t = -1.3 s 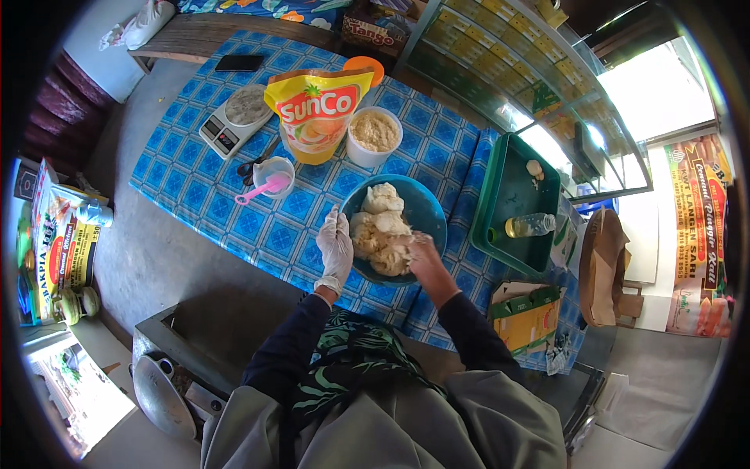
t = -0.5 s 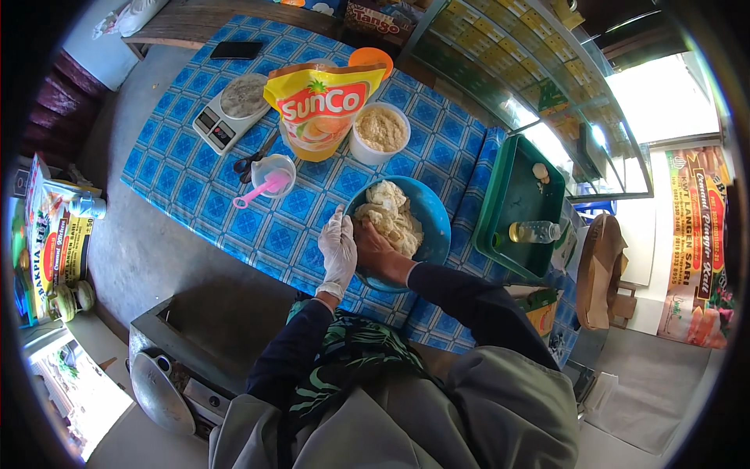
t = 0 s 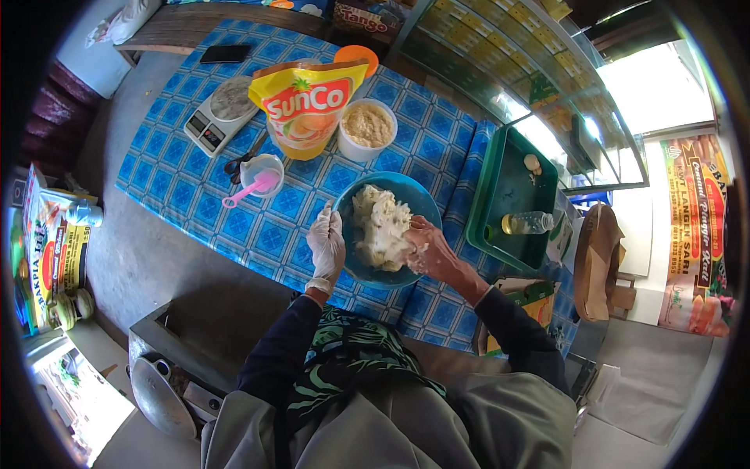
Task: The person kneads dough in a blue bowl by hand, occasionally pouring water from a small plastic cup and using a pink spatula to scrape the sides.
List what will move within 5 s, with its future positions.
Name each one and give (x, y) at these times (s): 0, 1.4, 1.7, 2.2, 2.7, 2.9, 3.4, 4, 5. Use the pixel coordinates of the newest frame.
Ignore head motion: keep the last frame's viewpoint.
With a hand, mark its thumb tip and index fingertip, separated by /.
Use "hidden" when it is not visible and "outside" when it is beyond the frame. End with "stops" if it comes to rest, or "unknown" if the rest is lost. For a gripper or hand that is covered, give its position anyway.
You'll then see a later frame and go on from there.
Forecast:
left hand: (331, 214)/(332, 206) (334, 215)/(334, 205) (336, 211)/(334, 202) (331, 211)/(337, 203) (335, 211)/(336, 202) (337, 211)/(335, 202) (338, 218)/(335, 202) (341, 204)/(341, 192) (333, 209)/(336, 198)
right hand: (392, 263)/(392, 238) (351, 249)/(345, 237) (352, 251)/(350, 244) (407, 249)/(404, 233) (374, 237)/(377, 234) (382, 255)/(384, 241) (355, 220)/(355, 198) (382, 185)/(381, 186) (431, 264)/(426, 262)

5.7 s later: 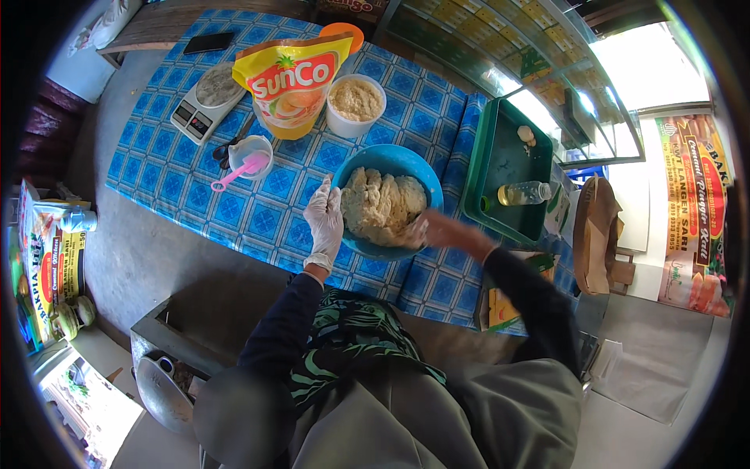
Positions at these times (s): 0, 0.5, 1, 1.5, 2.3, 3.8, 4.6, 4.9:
right hand: (416, 235)/(413, 234) (412, 180)/(394, 164) (397, 247)/(394, 240) (357, 228)/(360, 223) (387, 220)/(391, 201) (355, 219)/(354, 211) (394, 227)/(392, 191) (386, 232)/(379, 213)

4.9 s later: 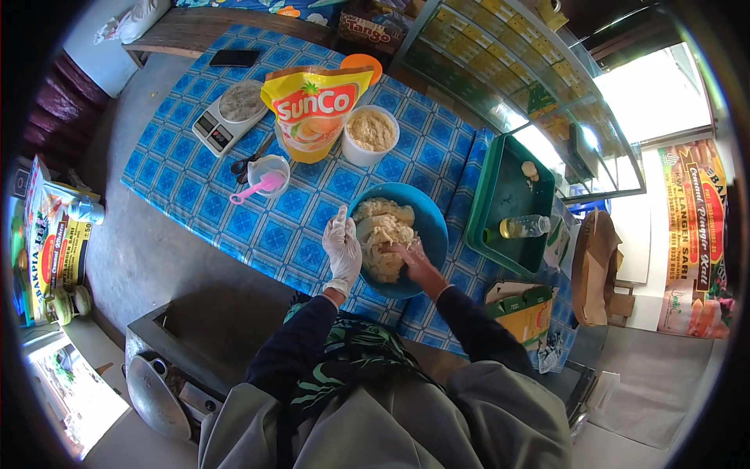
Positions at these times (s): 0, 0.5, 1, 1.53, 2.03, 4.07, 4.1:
lump of pale dough: (383, 239) (403, 242) (393, 246) (396, 244) (385, 232) stops
left hand: (343, 220)/(345, 207) (352, 232)/(351, 216) (353, 238)/(358, 213) (350, 235)/(353, 216) (353, 233)/(355, 212) (347, 217)/(356, 194) (347, 218)/(356, 194)
right hand: (391, 259)/(386, 240) (413, 252)/(415, 235) (370, 244)/(366, 228) (422, 234)/(426, 233) (398, 209)/(400, 206) (386, 256)/(388, 244) (382, 256)/(385, 243)

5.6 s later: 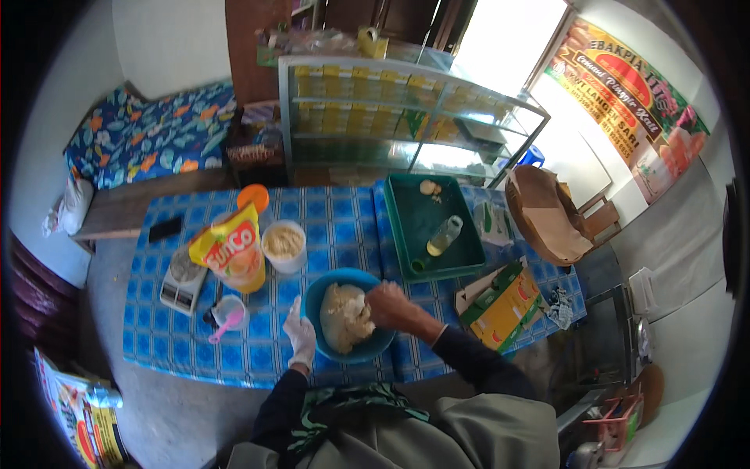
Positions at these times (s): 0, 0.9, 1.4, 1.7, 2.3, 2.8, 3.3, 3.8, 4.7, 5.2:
lump of pale dough: (346, 317) (349, 308) (343, 317) (345, 314) (347, 315) (352, 326) (361, 306) (352, 313) stops
right hand: (372, 319)/(375, 312) (332, 317)/(325, 309) (364, 333)/(346, 306) (341, 312)/(338, 305) (347, 328)/(347, 298) (333, 320)/(326, 313) (372, 322)/(370, 291) (343, 332)/(344, 328) (327, 326)/(332, 323) (377, 330)/(368, 315)

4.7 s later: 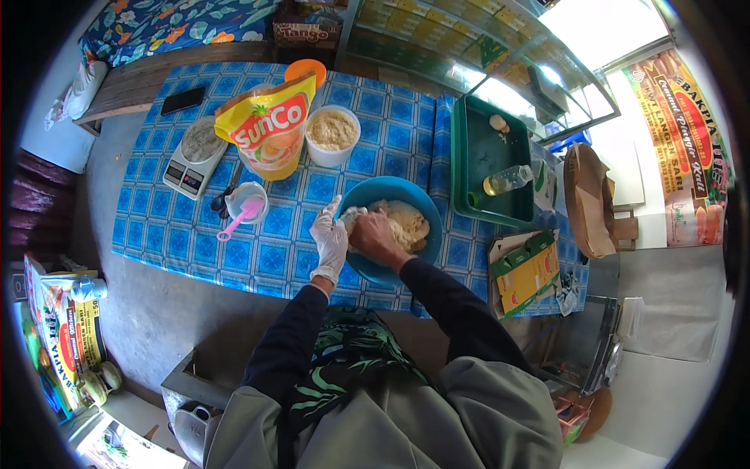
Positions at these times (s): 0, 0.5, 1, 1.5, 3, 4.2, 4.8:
pink plastic spatula: (243, 216) (243, 216) (243, 216) (243, 216) (281, 189) (329, 131) (329, 131)
small translucent plastic cup: (247, 203) (247, 203) (247, 203) (247, 203) (247, 203) (247, 203) (297, 211)
left hand: (336, 220)/(339, 199) (344, 221)/(347, 200) (342, 217)/(344, 198) (342, 216)/(346, 198) (252, 223)/(252, 211) (282, 223)/(225, 212) (313, 232)/(270, 186)
right hand: (354, 236)/(360, 234) (407, 253)/(401, 234) (381, 218)/(385, 217) (393, 242)/(395, 231) (390, 221)/(394, 217) (394, 233)/(394, 225) (399, 224)/(399, 214)

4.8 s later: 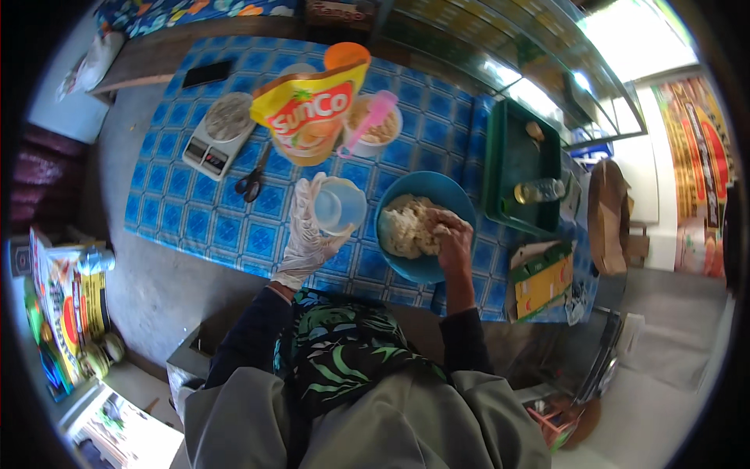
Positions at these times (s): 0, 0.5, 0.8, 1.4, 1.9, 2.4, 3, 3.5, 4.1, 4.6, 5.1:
small translucent plastic cup: (335, 206) (425, 214) (431, 213) (398, 199) (336, 203) (329, 212) (349, 209) (361, 207) (350, 220) (361, 216) (373, 217)
left hand: (347, 226)/(309, 179) (413, 232)/(444, 199) (417, 227)/(452, 212) (399, 221)/(385, 163) (350, 224)/(298, 173) (342, 230)/(288, 183) (361, 229)/(313, 181) (373, 226)/(324, 177) (364, 236)/(310, 191) (376, 232)/(324, 184) (383, 234)/(340, 182)
right hand: (433, 224)/(433, 214) (432, 219)/(426, 211) (428, 218)/(423, 208) (415, 251)/(411, 232) (395, 239)/(394, 234) (397, 223)/(400, 217) (427, 265)/(427, 258) (407, 247)/(409, 240) (407, 236)/(410, 233) (429, 261)/(432, 251) (411, 238)/(415, 233)

